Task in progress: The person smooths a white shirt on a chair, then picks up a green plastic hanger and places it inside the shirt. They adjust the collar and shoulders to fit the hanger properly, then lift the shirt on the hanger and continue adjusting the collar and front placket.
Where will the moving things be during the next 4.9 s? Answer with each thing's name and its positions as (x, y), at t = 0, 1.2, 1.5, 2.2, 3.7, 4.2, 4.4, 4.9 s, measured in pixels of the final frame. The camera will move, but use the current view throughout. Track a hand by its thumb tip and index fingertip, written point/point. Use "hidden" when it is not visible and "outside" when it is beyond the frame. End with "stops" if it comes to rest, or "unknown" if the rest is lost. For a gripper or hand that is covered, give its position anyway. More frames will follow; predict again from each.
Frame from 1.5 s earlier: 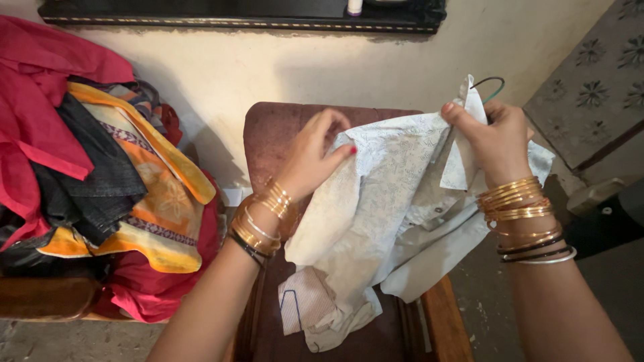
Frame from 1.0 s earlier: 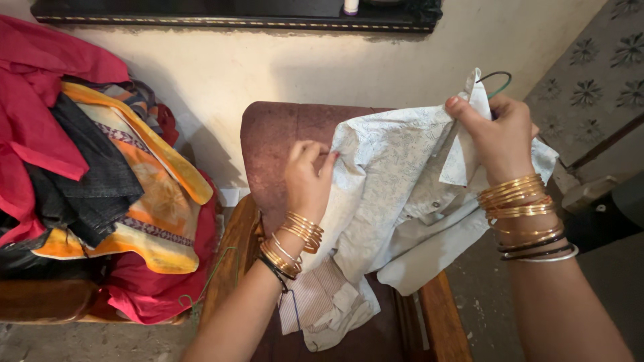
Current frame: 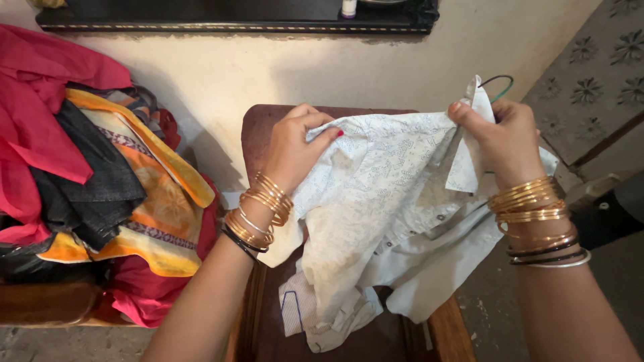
white patterned shirt: (392, 196) (393, 209) (389, 207) (378, 208) (398, 239) (376, 240) (372, 239) (378, 233)
green hanger: (501, 93) (463, 108) (470, 111) (469, 120) (451, 151) (415, 157) (407, 154) (393, 149)
left hand: (339, 131)/(334, 121) (386, 155)/(373, 131) (326, 166)/(315, 148) (305, 140)/(315, 132) (404, 177)/(395, 167) (369, 180)/(361, 174) (361, 179)/(354, 173) (347, 177)/(345, 170)
right hand: (456, 108)/(464, 121) (412, 138)/(442, 145) (420, 137)/(447, 143) (418, 146)/(448, 152) (407, 175)/(434, 178) (435, 186)/(425, 172) (440, 174)/(429, 168) (472, 141)/(466, 136)

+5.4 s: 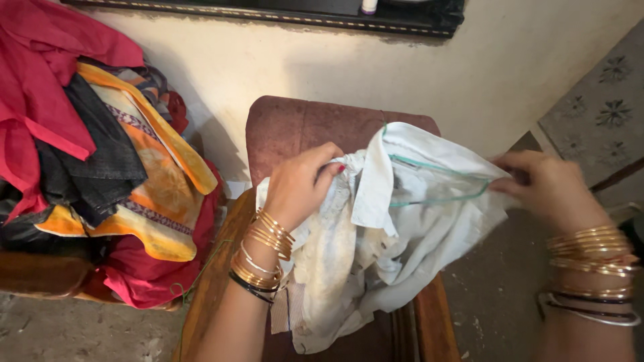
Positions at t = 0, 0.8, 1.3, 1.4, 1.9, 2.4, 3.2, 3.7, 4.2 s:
white patterned shirt: (377, 231) (380, 227) (369, 214) (368, 214) (351, 205) (356, 215) (340, 197) (326, 196) (327, 198)
green hanger: (392, 158) (389, 162) (384, 123) (389, 112) (386, 113) (376, 110) (338, 99) (325, 98) (329, 101)
left hand: (340, 167)/(339, 159) (342, 177)/(340, 171) (348, 161)/(343, 155) (349, 155)/(345, 151) (339, 153)/(339, 146) (362, 160)/(337, 140) (342, 135)/(326, 123) (332, 133)/(316, 123) (334, 135)/(317, 127)
right hand: (489, 184)/(494, 161) (476, 150)/(502, 129) (450, 131)/(456, 130) (428, 138)/(438, 134) (409, 148)/(405, 128) (394, 147)/(398, 136) (408, 148)/(409, 141) (421, 154)/(415, 145) (421, 150)/(426, 149)

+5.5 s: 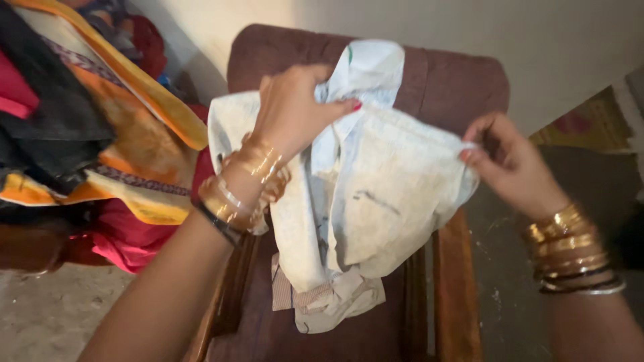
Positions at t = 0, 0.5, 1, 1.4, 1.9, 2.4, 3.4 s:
white patterned shirt: (352, 171) (354, 137) (349, 139) (350, 147) (353, 149) (351, 147) (357, 145)
green hanger: (350, 58) (351, 47) (351, 40) stops
left hand: (359, 103)/(337, 84) (364, 50)/(346, 37) (361, 55)/(345, 46) (353, 65)/(340, 42) (388, 96)/(394, 70) (388, 93)/(390, 72) (394, 118)/(407, 106)
right hand: (462, 155)/(466, 142) (440, 83)/(447, 79) (430, 92)/(442, 82) (427, 104)/(445, 94) (427, 104)/(439, 98) (425, 102)/(436, 96) (422, 99)/(434, 91)

